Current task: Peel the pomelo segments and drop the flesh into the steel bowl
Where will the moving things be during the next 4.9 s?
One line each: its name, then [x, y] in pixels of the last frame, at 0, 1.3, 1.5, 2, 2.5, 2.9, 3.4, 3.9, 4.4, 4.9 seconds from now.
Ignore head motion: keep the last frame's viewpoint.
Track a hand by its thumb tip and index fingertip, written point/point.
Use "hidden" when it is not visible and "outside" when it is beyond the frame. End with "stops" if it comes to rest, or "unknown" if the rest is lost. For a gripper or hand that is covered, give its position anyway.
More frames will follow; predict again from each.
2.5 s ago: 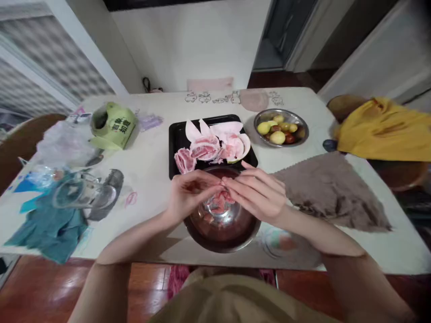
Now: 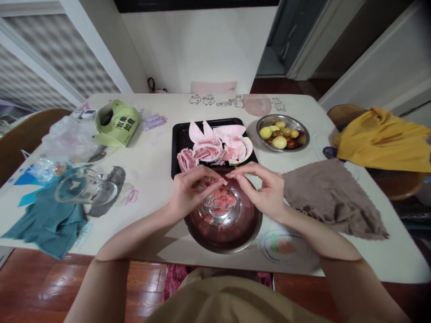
small pink pomelo piece with membrane: [224, 180] [226, 176] [225, 182] [226, 185] [228, 186] [233, 182] [231, 186] [234, 182] [229, 181] [229, 189]
left hand: [222, 184]/[221, 181] [218, 180]/[221, 175] [219, 183]/[225, 179] [225, 190]/[223, 186] [218, 185]/[222, 183] [213, 182]/[219, 180] [219, 188]/[227, 182] [215, 190]/[226, 188] [223, 188]/[224, 181] [214, 183]/[223, 178]
right hand: [237, 176]/[232, 176] [234, 181]/[229, 181] [232, 186]/[226, 184] [230, 187]/[228, 186] [235, 183]/[235, 185] [238, 179]/[239, 181] [235, 183]/[232, 185] [239, 175]/[236, 176] [234, 179]/[232, 177] [237, 187]/[227, 184]

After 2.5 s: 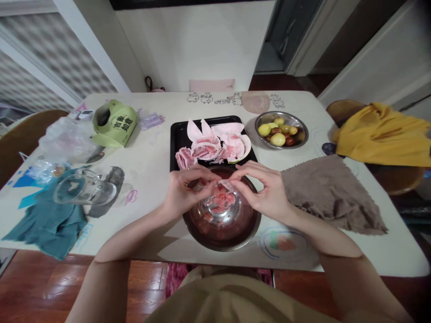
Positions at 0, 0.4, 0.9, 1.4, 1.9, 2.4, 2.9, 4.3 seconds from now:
small pink pomelo piece with membrane: [226, 184] [230, 180] [229, 185] [232, 180] [227, 179] [227, 187] [227, 196] [236, 154]
left hand: [216, 184]/[220, 181] [211, 181]/[217, 179] [217, 187]/[225, 180] [213, 189]/[225, 186] [221, 187]/[222, 179] [212, 181]/[221, 176] [222, 189]/[229, 182] [218, 181]/[225, 180]
right hand: [233, 181]/[233, 183] [236, 177]/[237, 179] [233, 182]/[230, 184] [237, 173]/[234, 174] [232, 177]/[230, 175] [235, 185]/[224, 182] [234, 190]/[226, 187] [241, 155]/[238, 156]

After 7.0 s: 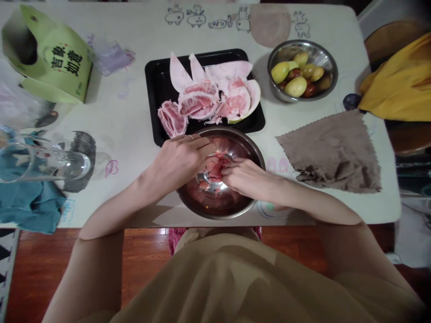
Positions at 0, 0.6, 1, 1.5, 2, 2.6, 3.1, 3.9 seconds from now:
pink pomelo segment piece: hidden hidden hidden hidden hidden [198, 106] [200, 102] [211, 146]
left hand: [213, 156]/[214, 151] [228, 166]/[222, 160] [227, 160]/[223, 153] [218, 159]/[226, 153] [217, 163]/[223, 156] [197, 122]/[202, 100] [197, 107]/[199, 94] [214, 150]/[214, 138]
right hand: [229, 181]/[228, 187] [224, 155]/[223, 159] [223, 153]/[224, 155] [232, 119]/[234, 123] [233, 96]/[223, 98] [206, 98]/[204, 100] [208, 106]/[198, 96] [221, 159]/[216, 134]

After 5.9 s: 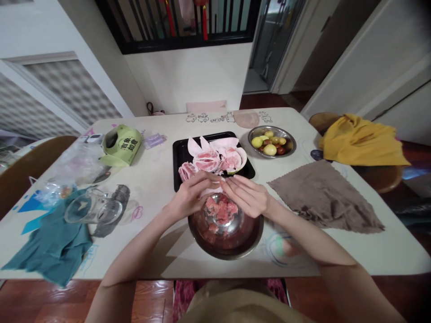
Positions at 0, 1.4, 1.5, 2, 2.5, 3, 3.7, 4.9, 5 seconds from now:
pink pomelo segment piece: [220, 181] [224, 190] [223, 191] [215, 182] [219, 191] [223, 197] [226, 188] [225, 192] [226, 193]
left hand: [214, 191]/[222, 188] [217, 193]/[222, 184] [222, 202]/[225, 185] [218, 191]/[215, 179] [225, 201]/[221, 189] [218, 202]/[226, 196] [222, 194]/[222, 189] [225, 199]/[223, 193] [224, 199]/[224, 194]
right hand: [227, 192]/[221, 185] [224, 190]/[219, 196] [223, 192]/[220, 198] [231, 187]/[221, 187] [224, 191]/[220, 191] [228, 204]/[222, 203] [235, 185]/[231, 189] [231, 189]/[228, 195] [232, 189]/[228, 195]

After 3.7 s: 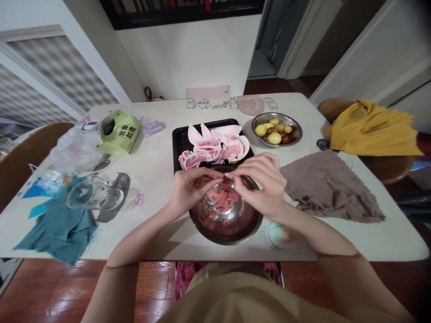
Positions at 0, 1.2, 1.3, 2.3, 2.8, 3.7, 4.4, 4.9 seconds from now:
pink pomelo segment piece: [228, 177] [226, 181] [227, 181] [238, 167] [237, 149] hidden hidden hidden
large pomelo segment with white pith: [196, 158] [196, 158] [196, 158] [196, 158] [196, 158] [195, 159] [203, 158] [211, 170]
left hand: [223, 182]/[223, 177] [226, 188]/[224, 182] [225, 188]/[225, 182] [227, 197]/[229, 193] [215, 189]/[220, 189] [196, 163]/[195, 150] [202, 164]/[201, 154] [219, 178]/[216, 157]
right hand: [236, 174]/[232, 177] [232, 177]/[229, 183] [234, 178]/[229, 184] [248, 165]/[246, 168] [239, 149]/[241, 152] [236, 153]/[233, 154] [225, 166]/[219, 162] [224, 179]/[217, 172]

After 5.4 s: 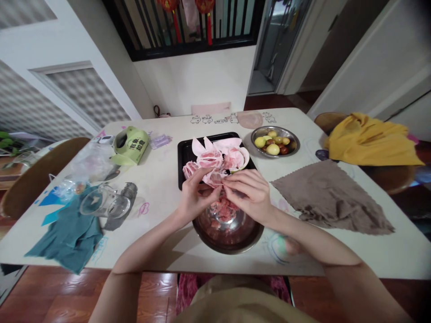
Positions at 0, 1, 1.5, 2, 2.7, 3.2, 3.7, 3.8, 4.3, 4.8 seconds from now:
large pomelo segment with white pith: [215, 179] [221, 194] [222, 194] [224, 194] [219, 188] [222, 193] [224, 196] [224, 197] [225, 199] [223, 191]
left hand: [219, 188]/[216, 169] [226, 201]/[232, 183] [226, 200]/[234, 182] [227, 200]/[232, 183] [223, 192]/[226, 178] [218, 190]/[224, 182] [218, 196]/[229, 188] [219, 198]/[227, 189] [219, 200]/[223, 191] [216, 190]/[221, 180]
right hand: [226, 185]/[220, 187] [232, 202]/[222, 198] [230, 204]/[223, 198] [229, 190]/[226, 192] [225, 186]/[223, 183] [227, 186]/[225, 187] [226, 193]/[223, 192] [225, 195]/[222, 193] [225, 201]/[220, 198] [228, 190]/[226, 192]

